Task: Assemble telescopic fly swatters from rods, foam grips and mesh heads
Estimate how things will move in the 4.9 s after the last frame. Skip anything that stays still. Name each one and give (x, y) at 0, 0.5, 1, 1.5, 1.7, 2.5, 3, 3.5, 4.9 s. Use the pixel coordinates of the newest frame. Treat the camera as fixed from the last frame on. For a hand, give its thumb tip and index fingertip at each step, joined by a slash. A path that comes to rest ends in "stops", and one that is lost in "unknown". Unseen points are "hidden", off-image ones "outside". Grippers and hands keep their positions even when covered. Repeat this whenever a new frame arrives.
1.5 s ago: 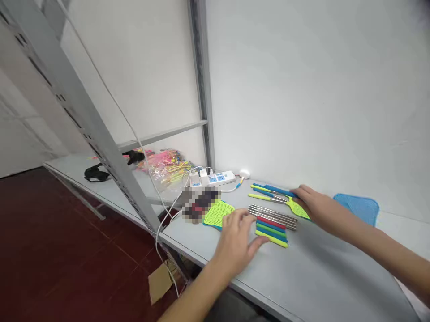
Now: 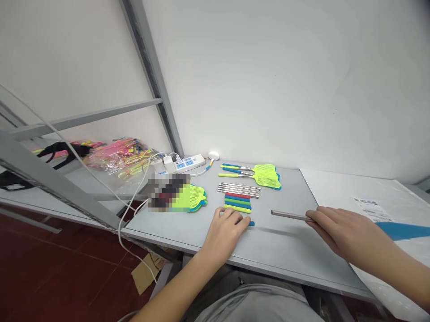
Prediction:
blue foam grip: (249, 224) (244, 219) (238, 212) stops
telescopic metal rod: (296, 216) (298, 221) (279, 222) (270, 222) (255, 227) (238, 235) (230, 248) (220, 234) (158, 241)
blue mesh swatter head: (400, 231) (376, 245) (340, 224) (338, 225) (331, 232) (299, 224) (279, 228) (332, 207) (196, 193)
left hand: (245, 225)/(251, 222) (238, 221)/(240, 221) (228, 211)/(230, 210) (241, 222)/(243, 212) (259, 239)/(263, 222) (251, 234)/(248, 235) (256, 243)/(251, 249) (227, 217)/(223, 244) (142, 211)/(156, 220)
right hand: (311, 225)/(312, 224) (309, 226)/(306, 220) (299, 226)/(287, 218) (293, 226)/(279, 220) (277, 231)/(265, 229) (309, 237)/(288, 223) (288, 242)/(269, 230) (336, 220)/(333, 204) (191, 207)/(198, 179)

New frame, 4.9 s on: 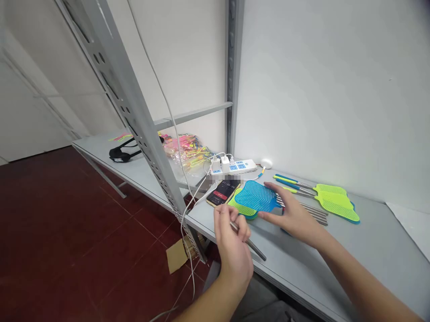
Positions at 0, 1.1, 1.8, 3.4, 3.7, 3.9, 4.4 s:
telescopic metal rod: (247, 241) (305, 190) (305, 192) (313, 195) stops
blue mesh swatter head: (257, 197) (244, 199) stops
left hand: (226, 204)/(235, 217) (280, 207)/(279, 200) (295, 192)/(289, 177) (283, 179)/(278, 177) (283, 179)/(278, 178) (282, 179)/(277, 178) (293, 184)/(295, 182)
right hand: (261, 212)/(265, 184) (315, 200)/(313, 205) (309, 193)/(306, 198) (346, 204)/(332, 194) (346, 201)/(329, 189) (344, 202)/(330, 192) (336, 200)/(328, 197)

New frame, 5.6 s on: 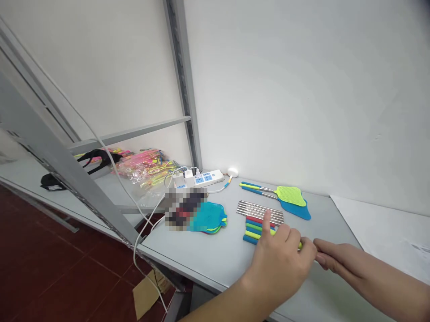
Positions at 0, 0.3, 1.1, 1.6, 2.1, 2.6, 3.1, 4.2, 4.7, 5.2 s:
lime foam grip: (300, 244) (312, 266) (265, 309) (262, 257) (263, 249) (264, 251) (264, 251) (264, 251) (264, 251) (265, 257)
telescopic metal rod: (319, 253) (337, 267) (384, 223) (308, 256) (308, 261) (318, 256) (364, 204) (324, 195) outside outside
lime mesh swatter head: (373, 244) (411, 265) outside (363, 228) (352, 232) (353, 237) (334, 273) (287, 240) (358, 279) (327, 276)
left hand: (302, 247)/(304, 243) (314, 281)/(299, 275) (282, 294)/outside (261, 261)/(263, 256) (253, 246)/(255, 244) (254, 248)/(256, 229) (264, 255)/(260, 225) (266, 253)/(262, 217) (270, 266)/(268, 230) (275, 278)/(265, 273)
right hand: (319, 255)/(329, 264) (337, 271)/(336, 287) (408, 222)/(393, 223) (330, 248)/(319, 245) (324, 250)/(315, 245) (331, 249)/(319, 243) (346, 221)/(341, 233) (303, 206)/(300, 215) outside unknown

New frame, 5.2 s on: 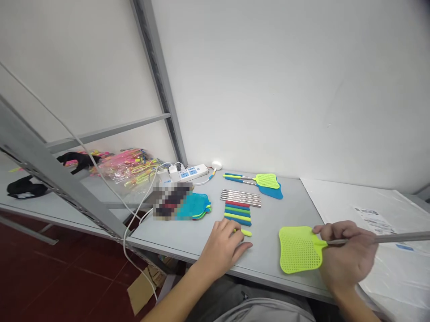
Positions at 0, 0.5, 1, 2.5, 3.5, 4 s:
telescopic metal rod: (353, 227) (348, 231) (331, 227) (312, 249) (340, 292) (259, 278)
lime mesh swatter head: (288, 237) (276, 239) (267, 233) (243, 245) (231, 207) (226, 224)
left hand: (249, 246)/(242, 244) (247, 246)/(247, 243) (244, 241)/(248, 238) (241, 229)/(235, 227) (248, 265)/(265, 247) (242, 243)/(265, 251)

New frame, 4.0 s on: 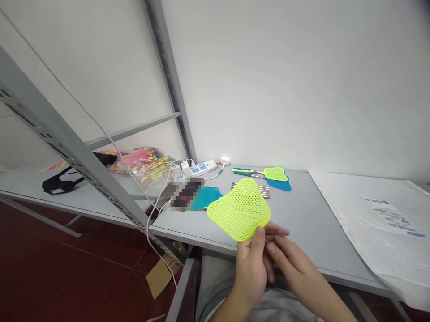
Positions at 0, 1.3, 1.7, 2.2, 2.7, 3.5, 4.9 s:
telescopic metal rod: (272, 255) hidden (236, 190) (236, 190) (229, 184) hidden (250, 182)
lime mesh swatter head: (240, 210) (223, 200) (206, 194) stops
left hand: (257, 224)/(277, 231) (237, 212)/(243, 229) (175, 213)/(180, 222) (193, 204)/(196, 209) (202, 204)/(205, 209) (248, 208)/(248, 202) (257, 223)/(251, 206)
right hand: (269, 244)/(259, 248) (237, 212)/(230, 209) (220, 197)/(217, 201) (218, 202)/(214, 201) (226, 193)/(224, 193) (247, 170)/(251, 174) (249, 181)/(247, 185)

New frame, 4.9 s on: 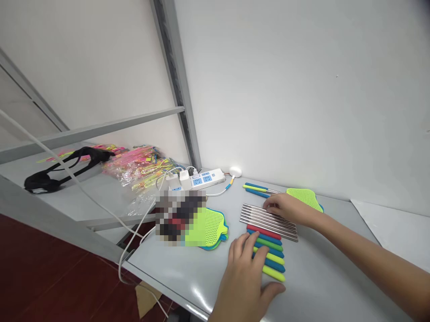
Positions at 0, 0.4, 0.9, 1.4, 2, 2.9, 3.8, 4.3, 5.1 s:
blue fly swatter: (274, 197) (278, 198) (284, 201) (307, 208) (391, 241) (376, 248) (357, 245) stops
left hand: (281, 289)/(272, 253) (278, 288)/(270, 251) (284, 284)/(279, 244) (303, 281)/(280, 234) (304, 257)/(279, 219) (279, 191)/(276, 182) unknown
right hand: (268, 208)/(265, 212) (272, 197)/(270, 200) (279, 199)/(280, 202) (296, 202)/(299, 209) (368, 227)/(362, 234) (348, 229)/(343, 236) (335, 233)/(331, 234) (337, 230)/(330, 228) (338, 230)/(330, 229)

